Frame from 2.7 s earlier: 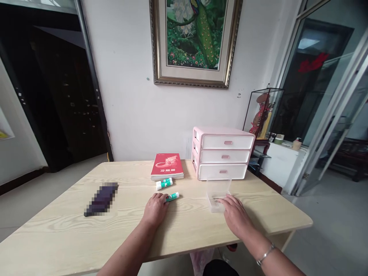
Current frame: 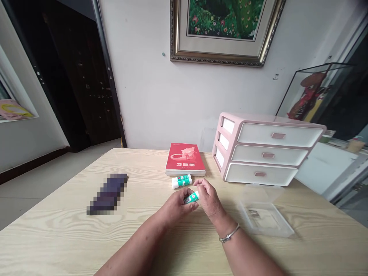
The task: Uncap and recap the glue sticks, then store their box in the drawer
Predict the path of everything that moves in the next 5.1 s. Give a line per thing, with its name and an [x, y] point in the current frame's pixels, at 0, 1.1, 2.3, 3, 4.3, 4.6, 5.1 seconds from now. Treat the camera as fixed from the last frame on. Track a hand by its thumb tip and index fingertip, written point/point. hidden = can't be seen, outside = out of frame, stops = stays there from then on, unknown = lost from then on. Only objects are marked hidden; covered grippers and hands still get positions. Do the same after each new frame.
green and white glue stick: [182, 182] [182, 182] [185, 182] [184, 183] [196, 198] [195, 197] [184, 184]
white glue stick cap: [197, 195] [200, 189] [201, 188] [200, 193] hidden [201, 193] [201, 193]
left hand: [198, 203]/[193, 200] [193, 198]/[190, 200] [182, 185]/[183, 180] [178, 189]/[179, 188] [197, 201]/[195, 200] [198, 199]/[192, 200] [183, 188]/[183, 182]
right hand: [197, 185]/[194, 187] [205, 181]/[201, 179] [200, 189]/[198, 185] [202, 183]/[200, 185] [197, 187]/[192, 186] [218, 178]/[211, 177] [210, 183]/[210, 180]

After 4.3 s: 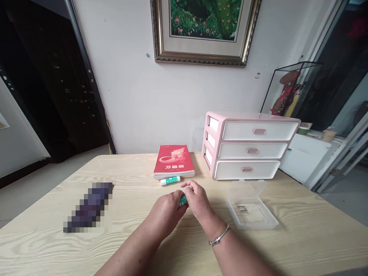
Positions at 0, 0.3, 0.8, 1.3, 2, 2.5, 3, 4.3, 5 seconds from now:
green and white glue stick: [183, 201] [179, 200] [171, 188] [177, 196] stops
green and white glue stick: [170, 181] [170, 181] [170, 181] [170, 181] [171, 182] [154, 182] [176, 189] [184, 200] [165, 183]
white glue stick cap: hidden [208, 182] hidden hidden hidden hidden hidden hidden [196, 192]
white glue stick cap: hidden hidden hidden hidden hidden [152, 171] [180, 185] hidden [199, 185]
left hand: [185, 204]/[184, 202] [185, 202]/[180, 203] [172, 191]/[173, 184] [170, 186]/[173, 183] [167, 187]/[167, 184] [156, 171]/[158, 173] [180, 195]/[181, 191] [192, 209]/[184, 210] [170, 184]/[170, 186]
right hand: [186, 188]/[181, 188] [206, 178]/[199, 177] [200, 183]/[200, 180] [196, 186]/[195, 188] [198, 182]/[194, 184] [195, 179]/[191, 180] [192, 178]/[186, 182] [188, 190]/[181, 191] [202, 177]/[197, 176]

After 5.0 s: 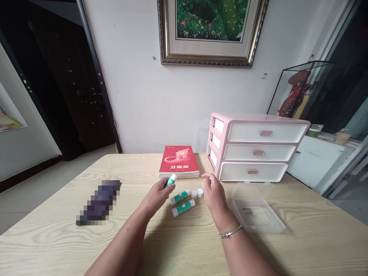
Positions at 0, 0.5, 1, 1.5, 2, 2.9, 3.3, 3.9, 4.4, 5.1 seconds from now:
green and white glue stick: [170, 182] [173, 186] [177, 191] stops
white glue stick cap: [203, 185] [199, 187] [196, 188] [194, 189] stops
left hand: [175, 184]/[174, 185] [172, 189]/[175, 182] [181, 194]/[179, 186] [181, 211]/[183, 188] [183, 203]/[182, 189] [169, 181]/[170, 184] [138, 200]/outside unknown
right hand: [206, 177]/[201, 177] [206, 182]/[206, 181] [204, 191]/[201, 188] [201, 193]/[198, 190] [203, 192]/[199, 186] [198, 183]/[197, 181] [225, 188]/[223, 240] unknown

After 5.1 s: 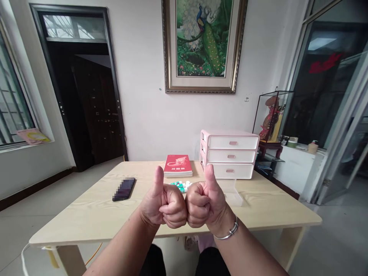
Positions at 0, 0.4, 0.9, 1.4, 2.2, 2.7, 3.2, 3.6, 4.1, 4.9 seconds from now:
green and white glue stick: [177, 184] [177, 184] [177, 184] [177, 184] [177, 184] [176, 183] [175, 184] [174, 180] stops
white glue stick cap: [192, 186] [192, 186] [192, 186] [192, 186] [192, 186] [191, 184] [192, 182] [186, 176] [184, 171] [179, 175]
left hand: [160, 166]/[160, 205] [155, 148]/[157, 173] [155, 151]/[157, 172] [155, 153]/[157, 173] [172, 178]/[173, 178] [169, 186]/[176, 183] [174, 186]/[175, 184] [173, 181]/[174, 182] [177, 176]/[178, 180] [177, 177]/[178, 184]
right hand: [209, 165]/[208, 198] [197, 151]/[191, 170] [192, 155]/[188, 173] [188, 156]/[186, 174] [190, 173]/[191, 176] [192, 186]/[188, 183] [192, 184]/[190, 179] [186, 176]/[185, 174] [184, 171]/[183, 169] [180, 175]/[179, 172]

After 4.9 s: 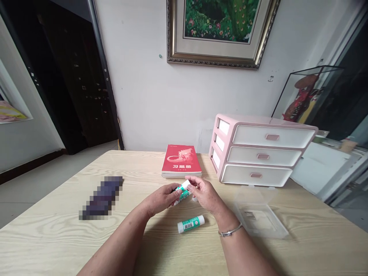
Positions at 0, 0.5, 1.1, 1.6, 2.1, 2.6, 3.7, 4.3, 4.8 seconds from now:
green and white glue stick: [180, 189] [177, 191] [177, 190] [176, 189] [183, 191] [185, 189] [170, 183] [178, 183] [177, 183]
white glue stick cap: [186, 185] [185, 187] [186, 188] [185, 187] [188, 190] [185, 186] [172, 179] [180, 181] [179, 179]
left hand: [183, 190]/[183, 198] [185, 194]/[183, 199] [184, 193]/[182, 197] [182, 193]/[181, 195] [182, 196]/[183, 192] [187, 193]/[183, 195] [172, 181]/[170, 187] [174, 187]/[178, 179] [188, 196]/[184, 194]
right hand: [188, 185]/[185, 177] [186, 184]/[186, 186] [187, 183]/[186, 188] [186, 185]/[185, 185] [188, 180]/[194, 195] [191, 178]/[192, 195] [203, 175]/[201, 187] [200, 182]/[199, 191] [195, 195]/[198, 195]

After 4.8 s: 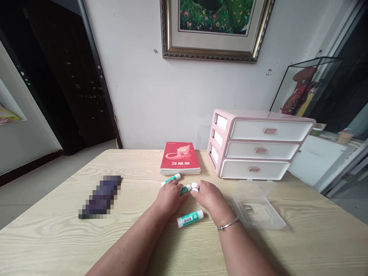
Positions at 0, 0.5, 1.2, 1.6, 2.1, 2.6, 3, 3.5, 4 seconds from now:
green and white glue stick: [183, 191] [179, 185] [181, 185] [178, 186] [178, 187] [179, 186] [178, 187] [180, 187] [166, 189]
white glue stick cap: [195, 190] [194, 179] [189, 179] [187, 181] [186, 183] [187, 182] [186, 183] [187, 184] hidden
left hand: [187, 192]/[183, 190] [183, 186]/[183, 185] [185, 186]/[186, 192] [185, 187]/[184, 193] [186, 188]/[187, 190] [185, 189]/[186, 188] [184, 189]/[185, 188] [184, 191]/[185, 184] [173, 174]/[173, 190]
right hand: [194, 191]/[197, 190] [196, 176]/[194, 178] [193, 176]/[188, 174] [190, 179]/[185, 176] [187, 179]/[187, 183] [189, 177]/[187, 182] [186, 180]/[184, 181] [185, 177]/[189, 187] [193, 172]/[189, 180]

